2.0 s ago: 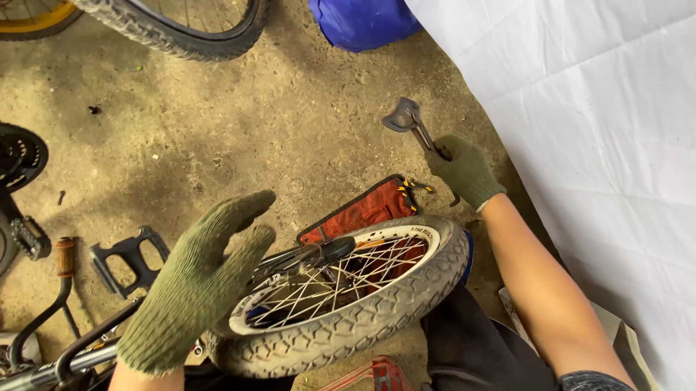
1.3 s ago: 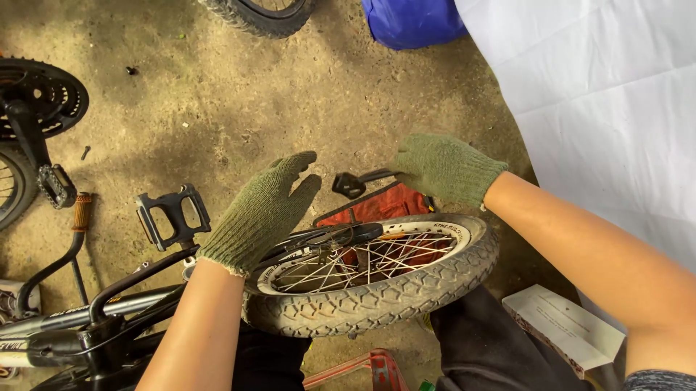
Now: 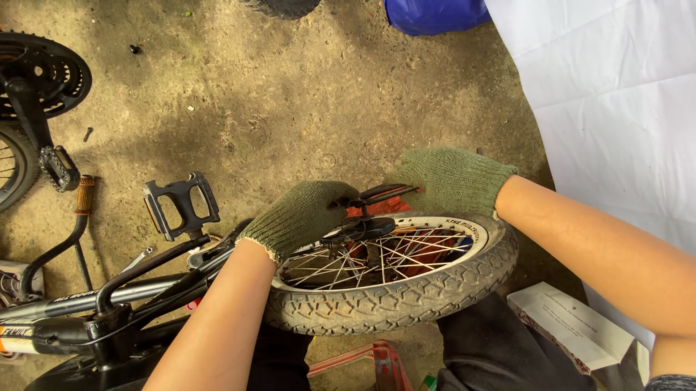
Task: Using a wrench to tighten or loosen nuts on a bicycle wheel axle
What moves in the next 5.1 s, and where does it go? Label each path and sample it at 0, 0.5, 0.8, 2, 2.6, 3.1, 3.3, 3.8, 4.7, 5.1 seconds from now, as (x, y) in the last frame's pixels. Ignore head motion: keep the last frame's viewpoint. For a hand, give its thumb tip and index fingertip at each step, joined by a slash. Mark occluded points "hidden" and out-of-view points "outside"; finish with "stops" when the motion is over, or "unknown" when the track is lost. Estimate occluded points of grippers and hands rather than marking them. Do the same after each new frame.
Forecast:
metal bicycle kickstand: (400, 191) (401, 192) (400, 193) (399, 214) (402, 212) (404, 216) (404, 216) (409, 213) stops
left hand: (342, 211)/(358, 199) (348, 206)/(355, 204) (351, 216)/(361, 202) (350, 225)/(367, 220) (345, 225)/(366, 218) (335, 223)/(361, 219) (342, 222)/(360, 221) (341, 238)/(364, 225) stops
right hand: (404, 204)/(391, 188) (401, 203)/(396, 200) (404, 214)/(385, 192) (405, 213)/(400, 210) (415, 211)/(408, 210) (411, 221)/(408, 213) (418, 214)/(414, 218) (419, 201)/(405, 188) (403, 170)/(383, 176) (405, 155)/(379, 156)

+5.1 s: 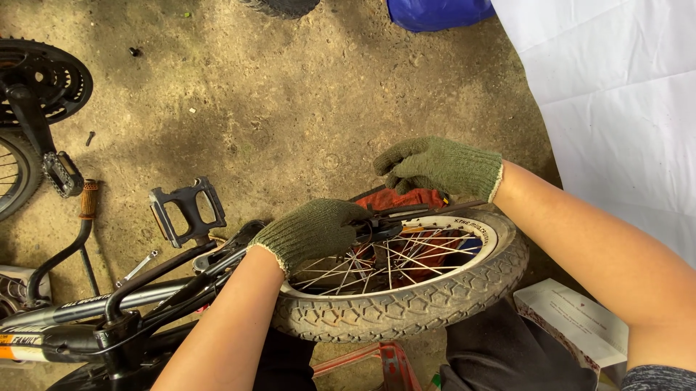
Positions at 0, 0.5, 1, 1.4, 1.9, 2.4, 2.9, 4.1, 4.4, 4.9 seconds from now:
small axle nut: hidden (379, 169) (361, 186) hidden hidden hidden hidden hidden hidden hidden
right hand: (407, 154)/(381, 155) (384, 177)/(367, 169) (353, 186)/(345, 182) (360, 186)/(352, 187) (361, 186)/(346, 192) (347, 203)/(343, 198) (354, 207)/(354, 202) (359, 213)/(360, 202) (372, 207)/(362, 206) (377, 191)/(374, 188)

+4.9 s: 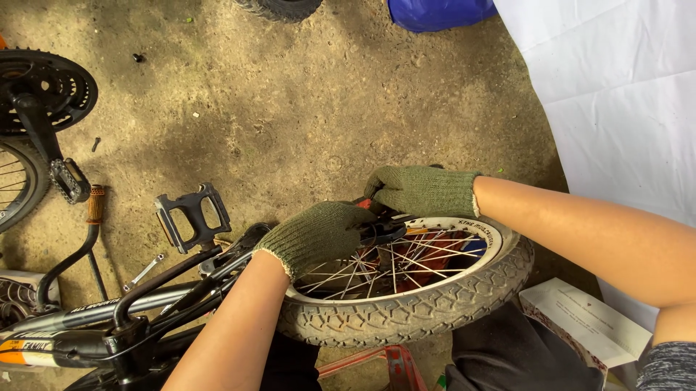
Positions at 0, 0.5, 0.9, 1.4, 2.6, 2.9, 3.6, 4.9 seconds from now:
metal bicycle kickstand: (407, 217) (415, 210) (418, 211) (422, 215) (426, 213) (427, 215) (422, 213) (420, 219)
left hand: (353, 241)/(367, 230) (351, 240)/(375, 227) (349, 238)/(374, 225) (354, 222)/(374, 218) (369, 234)/(378, 226) (361, 239)/(377, 226) (364, 228)/(375, 216) (362, 236)/(375, 214)
right hand: (377, 190)/(375, 187) (441, 176)/(440, 182) (455, 195)/(452, 210) (462, 213)/(470, 209) (480, 135)/(491, 114) (487, 152)/(509, 91) (457, 212)/(455, 205) (457, 226)/(449, 222)

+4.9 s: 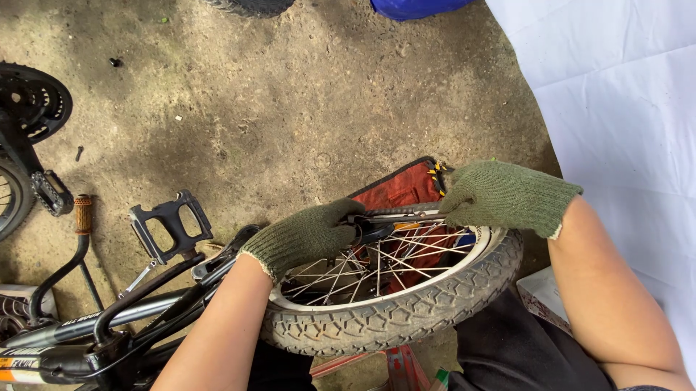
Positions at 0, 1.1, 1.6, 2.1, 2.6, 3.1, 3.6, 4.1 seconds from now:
small axle nut: hidden hidden hidden (411, 149) (363, 188) hidden hidden hidden
left hand: (348, 235)/(362, 211) (355, 230)/(364, 220) (352, 225)/(358, 217) (347, 225)/(351, 219) (348, 224)/(348, 217) (349, 224)/(355, 212) (348, 224)/(352, 217) (347, 225)/(356, 219)
right hand: (447, 219)/(440, 215) (435, 158)/(424, 148) (418, 156)/(393, 153) (400, 162)/(399, 145) (371, 193)/(355, 193) (370, 202)/(353, 207) (364, 201)/(356, 206) (361, 200)/(357, 208)

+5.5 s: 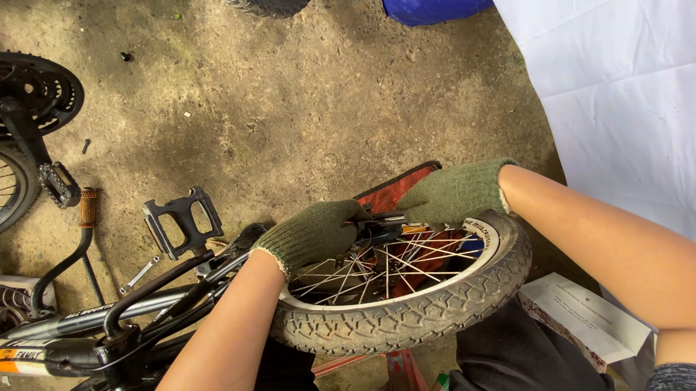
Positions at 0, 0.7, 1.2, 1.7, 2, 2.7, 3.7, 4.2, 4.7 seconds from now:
metal bicycle kickstand: (398, 217) (399, 216) (404, 216) (415, 212) (426, 212) stops
silver offset ring wrench: hidden hidden hidden hidden (375, 308) (375, 308) (465, 353) outside (526, 223)
left hand: (353, 230)/(359, 225) (364, 199)/(361, 204) (373, 208)/(375, 205) (369, 198)/(359, 200) (371, 219)/(367, 201) (384, 222)/(371, 205) (381, 220)/(366, 196) (374, 229)/(367, 208) (376, 230)/(367, 202)
right hand: (415, 218)/(404, 207) (433, 215)/(413, 219) (413, 238)/(408, 221) (441, 220)/(444, 212) (469, 199)/(466, 179) (443, 257)/(443, 255) (411, 285)/(420, 280) outside/(580, 360) (562, 220)/(550, 206)

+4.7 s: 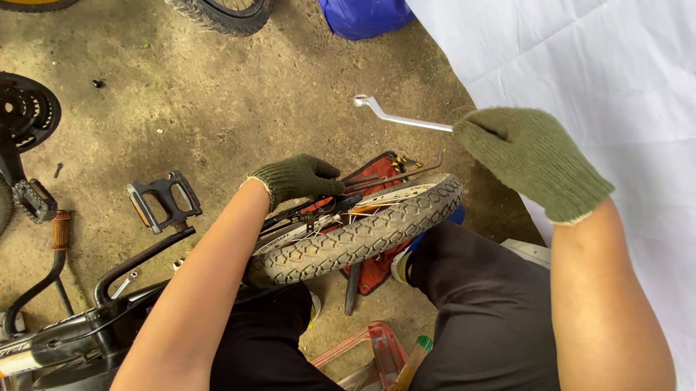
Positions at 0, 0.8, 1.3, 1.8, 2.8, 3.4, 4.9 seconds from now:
metal bicycle kickstand: (383, 179) (377, 179) (374, 171) (375, 176) (367, 178) (367, 183) (345, 183)
silver offset ring wrench: (426, 125) (364, 100) (375, 118) (363, 129) (339, 144) (306, 150) (312, 168)
left hand: (340, 193)/(333, 179) (346, 186)/(337, 175) (333, 185)/(323, 162) (333, 192)/(316, 158) (328, 184)/(338, 188) (328, 184)/(336, 187) (325, 180)/(331, 177)
right hand: (462, 136)/(459, 136) (394, 124)/(384, 117) (402, 128)/(396, 123) (400, 129)/(385, 130) (363, 151)/(355, 160) (302, 130)/(313, 142) (350, 173)/(341, 175)

